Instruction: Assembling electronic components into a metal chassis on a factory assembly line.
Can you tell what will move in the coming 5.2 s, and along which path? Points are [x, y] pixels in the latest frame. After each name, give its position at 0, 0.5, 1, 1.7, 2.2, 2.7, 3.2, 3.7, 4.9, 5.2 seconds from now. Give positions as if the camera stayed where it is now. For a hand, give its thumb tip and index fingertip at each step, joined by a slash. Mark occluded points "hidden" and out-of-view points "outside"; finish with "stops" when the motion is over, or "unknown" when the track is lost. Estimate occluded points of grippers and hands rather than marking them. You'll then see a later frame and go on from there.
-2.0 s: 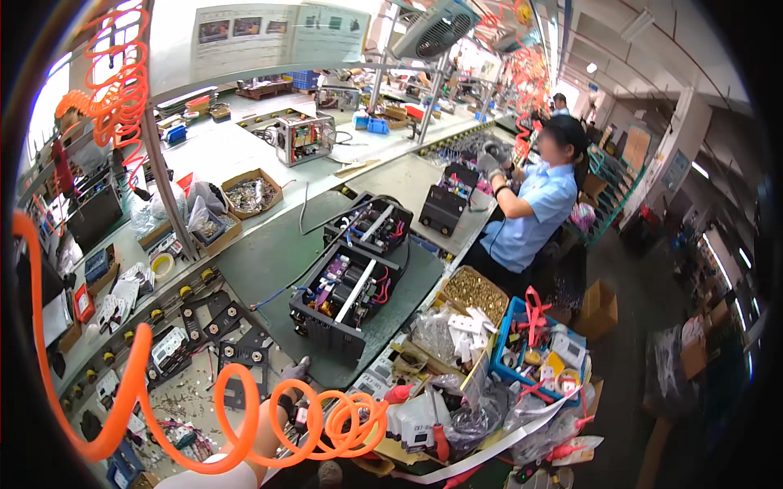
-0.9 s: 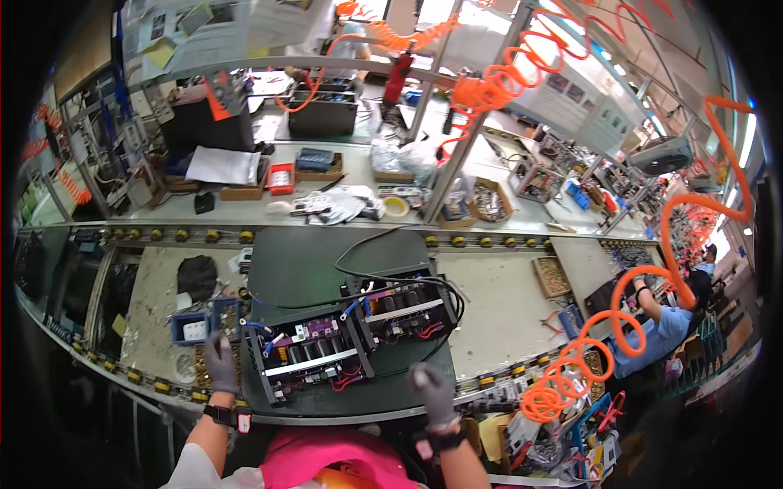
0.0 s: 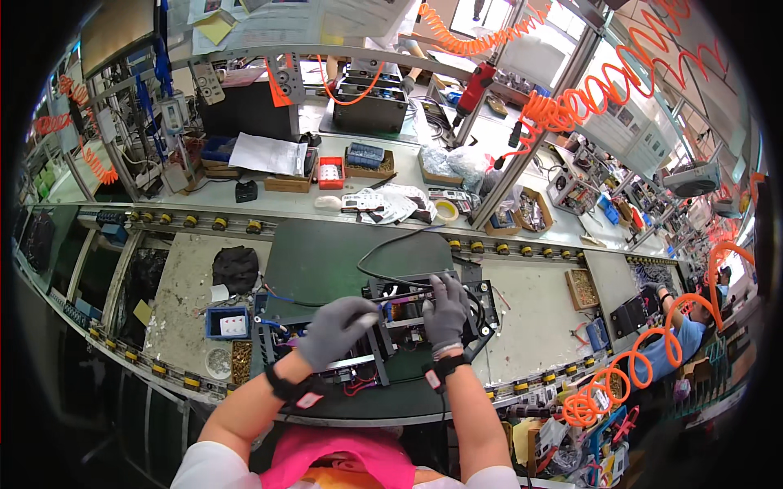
black metal chassis with circuit board: [324, 355] [324, 355] [328, 354] [324, 398] [392, 381] stops
black metal chassis with circuit board: [414, 312] [414, 312] [414, 312] [424, 307] [394, 288] [400, 292] stops
pneumatic screwdriver with orange coiled hose: [529, 411] hidden hidden hidden hidden [514, 420] [482, 435] [504, 413] [489, 376] [473, 369]
black power cable: [428, 285] [434, 357] hidden hidden hidden hidden hidden hidden hidden hidden
left hand: [370, 317]/[371, 309] [246, 325]/[242, 314] [279, 342]/[262, 316] [280, 389]/[262, 366] [338, 348]/[327, 330] [257, 359]/[249, 348] [266, 332]/[263, 324] [278, 299]/[275, 300] [386, 372]/[393, 381] [391, 369]/[402, 373]
right hand: [431, 299]/[437, 279] [444, 401]/[452, 393] [442, 454]/[441, 447] [411, 322]/[408, 312] [410, 317]/[404, 294] [473, 396]/[473, 388] [504, 422]/[504, 417] [516, 399]/[533, 408] [482, 372]/[470, 361] [430, 379]/[416, 380]

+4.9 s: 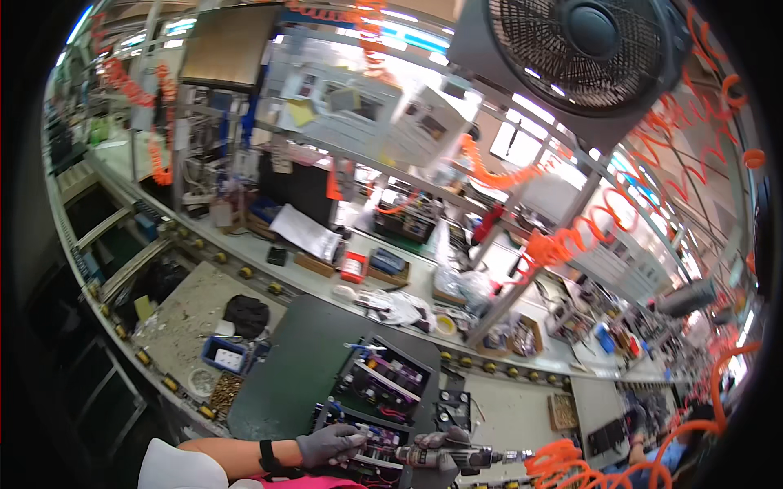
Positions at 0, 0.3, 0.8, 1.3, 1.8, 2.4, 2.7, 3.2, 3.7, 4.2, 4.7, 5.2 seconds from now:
pneumatic screwdriver with orange coiled hose: [450, 457] [438, 447] [418, 430] [452, 440] [477, 470] [480, 462] [467, 457] [443, 446] [431, 440] [436, 439] [439, 451] [441, 457]
left hand: [363, 437]/[365, 448] [367, 437]/[375, 444] [349, 417]/[354, 429] [352, 399]/[362, 426] [365, 431]/[377, 417] [395, 447]/[379, 441] [389, 450]/[375, 446] [383, 445]/[385, 436] [393, 444]/[390, 438] [368, 433]/[376, 433] [362, 431]/[368, 437] [362, 434]/[367, 436]
right hand: [445, 453]/[438, 444] [402, 437]/[392, 436] [417, 422]/[424, 411] [464, 431]/[457, 420] [475, 462]/[498, 448] [469, 452]/[494, 439] [453, 447]/[479, 434] [422, 438]/[446, 427] [408, 433]/[425, 425] [412, 432]/[429, 420] [430, 445]/[449, 421] [431, 452]/[455, 432]

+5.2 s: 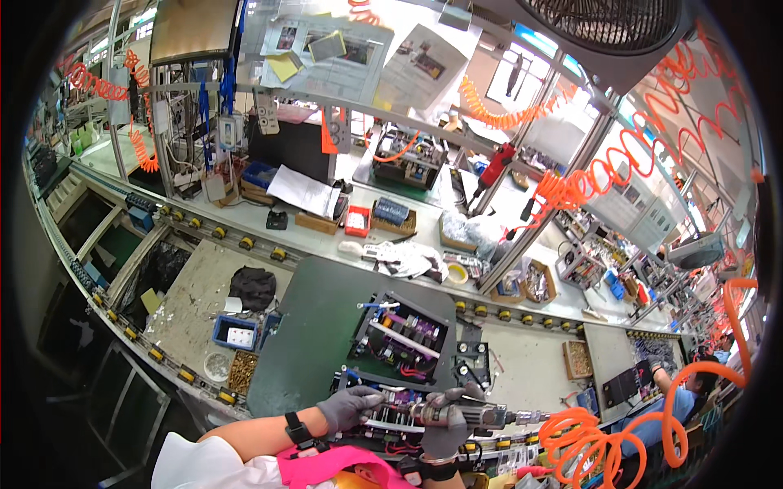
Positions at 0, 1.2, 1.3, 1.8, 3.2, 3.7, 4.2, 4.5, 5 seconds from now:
pneumatic screwdriver with orange coiled hose: [462, 416] [506, 431] [508, 432] [500, 444] [473, 414] [453, 408] [463, 392] [448, 393] [444, 406]
left hand: [378, 397]/[384, 397] [379, 400]/[382, 397] [382, 399]/[385, 396] [387, 389]/[387, 384] [394, 399]/[387, 395] [390, 402]/[385, 397] [389, 391]/[407, 378] [386, 393]/[386, 387] [384, 392]/[383, 390]
right hand: [452, 411]/[473, 387] [507, 424]/[530, 404] [508, 425]/[530, 406] [495, 436]/[518, 423] [453, 403]/[479, 389] [433, 396]/[455, 384] [427, 380]/[447, 365] [420, 382]/[440, 366] [417, 394]/[433, 382]

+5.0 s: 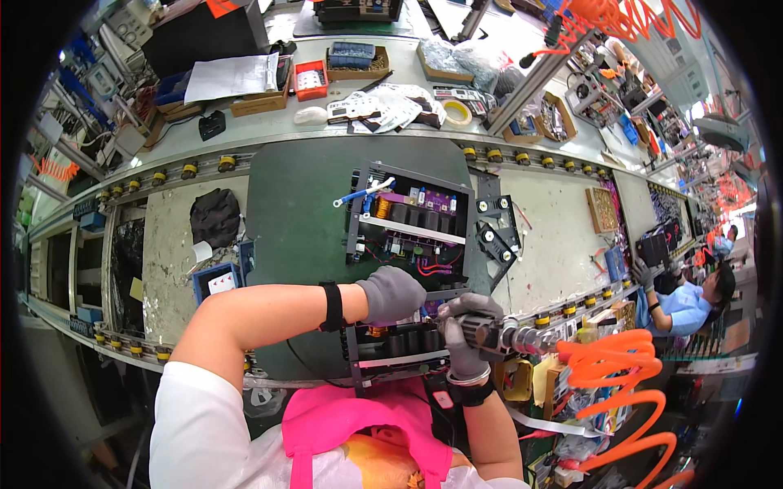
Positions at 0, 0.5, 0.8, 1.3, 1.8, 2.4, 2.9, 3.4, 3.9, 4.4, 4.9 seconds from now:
pneumatic screwdriver with orange coiled hose: [487, 334] [471, 312] [483, 294] hidden hidden [451, 365] [457, 295] [531, 373] [550, 363] [590, 322] [658, 233]
left hand: [403, 304]/[400, 301] [403, 298]/[402, 293] [448, 329]/[469, 273] [454, 339]/[473, 300] [477, 345]/[482, 321] [379, 331]/[387, 311] [341, 377]/[342, 374] [390, 337]/[398, 340] [426, 325]/[432, 335] [465, 275]/[482, 300] [558, 404]/[593, 380]
right hand: [447, 320]/[467, 299] [433, 309]/[449, 286] [444, 304]/[469, 275] [414, 393]/[412, 382] [407, 407]/[402, 408] [453, 357]/[465, 309] [420, 286]/[438, 266] [508, 378]/[524, 335] [526, 360]/[547, 333] [586, 319]/[605, 279] [656, 217]/[669, 199]

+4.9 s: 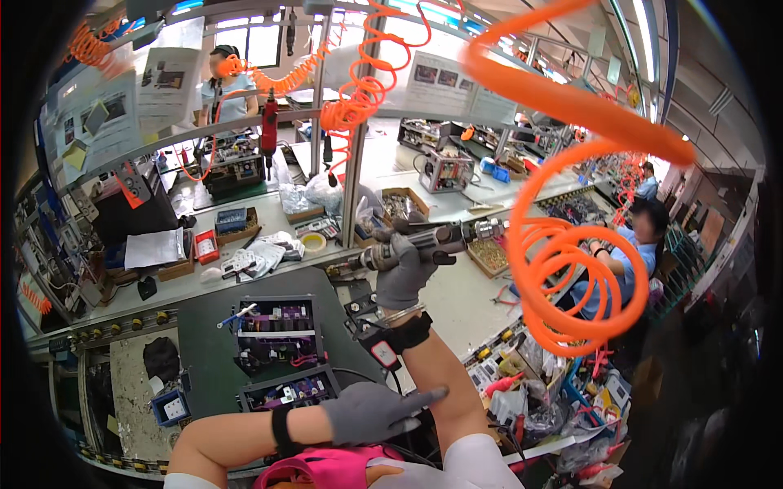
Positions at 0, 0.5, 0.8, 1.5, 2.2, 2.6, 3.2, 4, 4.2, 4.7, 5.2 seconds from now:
pneumatic screwdriver with orange coiled hose: [414, 248] [425, 262] [419, 323] [394, 302] [449, 314] [433, 350] [379, 297] [344, 282] [343, 284] [337, 287] [330, 290]
left hand: [413, 422]/[440, 391] [416, 435]/[451, 406] [279, 420]/[290, 410] [372, 441]/[403, 426] [266, 370]/[272, 360] [254, 396]/[260, 386] [225, 332]/[238, 310] [287, 315]/[282, 320] [286, 315]/[281, 321] [288, 324]/[283, 328] [288, 323]/[296, 312]
right hand: [397, 239]/[409, 218] [401, 259]/[417, 234] [396, 334]/[399, 301] [362, 312]/[360, 292] [439, 314]/[456, 275] [415, 356]/[423, 317] [370, 297]/[374, 264] [330, 286]/[339, 262] [328, 289]/[337, 266] [320, 296]/[326, 271] [308, 298]/[316, 275]

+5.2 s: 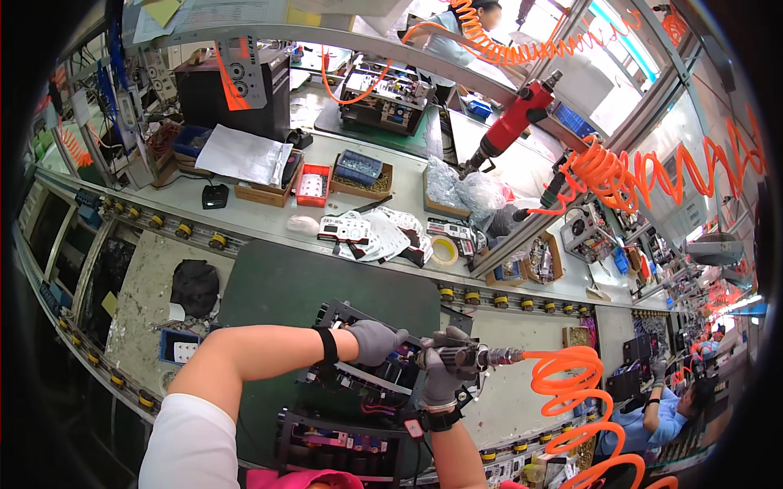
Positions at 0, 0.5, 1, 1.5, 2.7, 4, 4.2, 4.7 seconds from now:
pneumatic screwdriver with orange coiled hose: [460, 358] [452, 358] [440, 335] [468, 435] [485, 483] [478, 359] [468, 355] [457, 341]
left hand: [379, 350]/[392, 337] [394, 337]/[392, 334] [381, 330]/[380, 313] [329, 425]/[335, 424] [390, 425]/[390, 445] [378, 346]/[379, 342] [378, 348]/[379, 343] [373, 342]/[378, 336]
right hand: [427, 351]/[453, 330] [416, 353]/[435, 336] [405, 337]/[423, 315] [440, 435]/[451, 416] [463, 479]/[498, 459] [454, 355]/[477, 329] [439, 351]/[461, 327] [419, 342]/[438, 319]

